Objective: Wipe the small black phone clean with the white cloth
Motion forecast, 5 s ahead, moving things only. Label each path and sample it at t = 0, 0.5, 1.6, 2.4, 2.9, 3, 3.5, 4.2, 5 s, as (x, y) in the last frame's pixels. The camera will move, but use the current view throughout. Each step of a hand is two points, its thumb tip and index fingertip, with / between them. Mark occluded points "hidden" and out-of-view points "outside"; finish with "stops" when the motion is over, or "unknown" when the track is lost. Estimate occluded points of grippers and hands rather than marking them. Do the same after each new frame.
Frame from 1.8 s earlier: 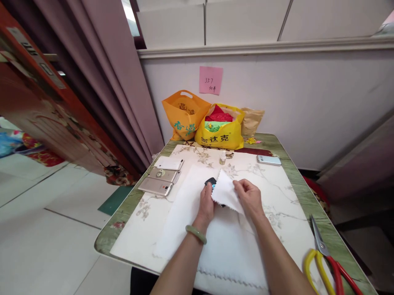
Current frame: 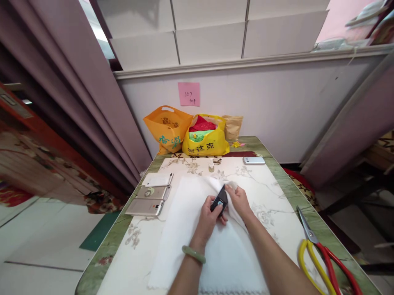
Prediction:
small black phone: (219, 201) (218, 197) (216, 200) (220, 200) (216, 197) (216, 197) (214, 198) (210, 201) (222, 200)
left hand: (222, 204)/(220, 202) (223, 204)/(221, 200) (218, 200)/(220, 202) (220, 201)/(222, 204) (216, 200)/(217, 200) (217, 201)/(218, 199) (213, 199)/(213, 193) (205, 196)/(212, 200) (221, 203)/(225, 203)

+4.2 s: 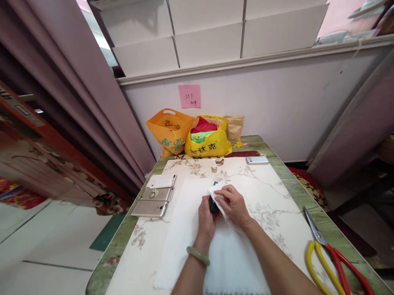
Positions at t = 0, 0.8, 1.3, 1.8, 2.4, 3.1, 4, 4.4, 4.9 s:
small black phone: (214, 201) (225, 200) (226, 204) (220, 196) (220, 196) (219, 197) (219, 206) stops
white cloth: (212, 238) (212, 237) (212, 237) (213, 236) (213, 235) (217, 233) (211, 232) (210, 226) (209, 230)
left hand: (209, 197)/(215, 200) (225, 203)/(229, 204) (225, 204)/(227, 207) (219, 200)/(221, 201) (218, 199)/(222, 201) (219, 196)/(221, 202) (222, 212)/(214, 199) (221, 214)/(212, 208) (220, 215)/(214, 213)
right hand: (218, 198)/(215, 193) (232, 183)/(229, 191) (237, 180)/(233, 188) unknown

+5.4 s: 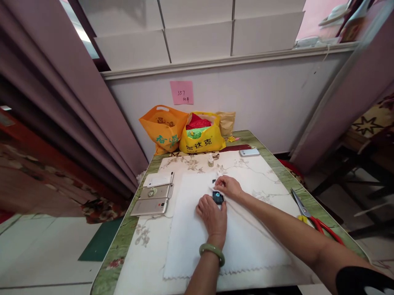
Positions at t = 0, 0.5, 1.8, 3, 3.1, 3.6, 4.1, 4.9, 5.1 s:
right hand: (215, 187)/(217, 186) (217, 185)/(218, 186) (256, 194)/(260, 195) (218, 186)/(218, 185) (215, 194)/(216, 193) (226, 174)/(226, 178) (227, 174)/(228, 177) (216, 196)/(218, 196) (222, 183)/(223, 184)

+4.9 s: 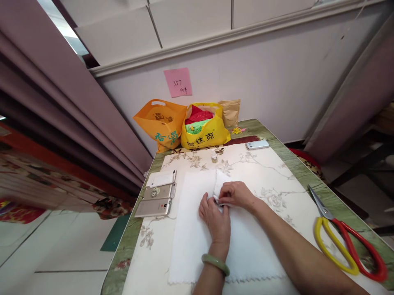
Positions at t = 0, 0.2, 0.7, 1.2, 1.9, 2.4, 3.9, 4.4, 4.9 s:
small black phone: (219, 197) (224, 193) (223, 194) (225, 191) (221, 189) (220, 190) hidden hidden (217, 197)
left hand: (222, 205)/(217, 200) (223, 204)/(216, 200) (223, 203)/(217, 199) (223, 204)/(216, 198) (213, 199)/(216, 199) (225, 204)/(216, 196) (220, 206)/(214, 201) stops
right hand: (220, 196)/(222, 196) (227, 181)/(228, 182) (223, 183)/(226, 184) (227, 177)/(231, 176) (232, 172)/(233, 171) (230, 174)/(232, 174) (218, 197)/(220, 197) stops

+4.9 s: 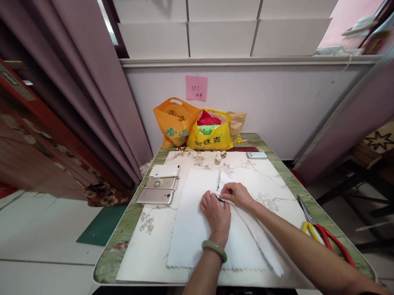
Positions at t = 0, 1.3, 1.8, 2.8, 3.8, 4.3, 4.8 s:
right hand: (220, 193)/(223, 194) (221, 182)/(228, 184) (222, 185)/(230, 189) (222, 191)/(230, 196) (235, 173)/(235, 177) (219, 180)/(224, 182) (218, 187)/(224, 189)

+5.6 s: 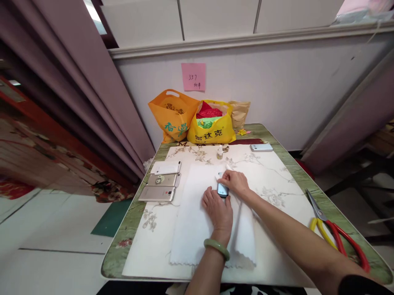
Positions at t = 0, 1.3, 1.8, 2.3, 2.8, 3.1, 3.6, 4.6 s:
small black phone: (222, 186) (223, 183) (223, 185) (220, 184) (221, 185) (222, 184) (230, 184) (226, 186)
white cloth: (214, 215) (212, 214) (217, 215) (222, 217) stops
left hand: (224, 197)/(219, 192) (226, 197)/(219, 192) (226, 197)/(219, 191) (225, 197)/(219, 191) (225, 197)/(219, 190) (227, 195)/(219, 189) (230, 196)/(228, 185) (221, 181)/(223, 179)
right hand: (220, 179)/(225, 181) (223, 169)/(229, 173) (237, 197)/(235, 190) (278, 212)/(286, 216) (227, 184)/(227, 182) (232, 189)/(233, 188) (234, 171)/(236, 175) (225, 179)/(223, 180)

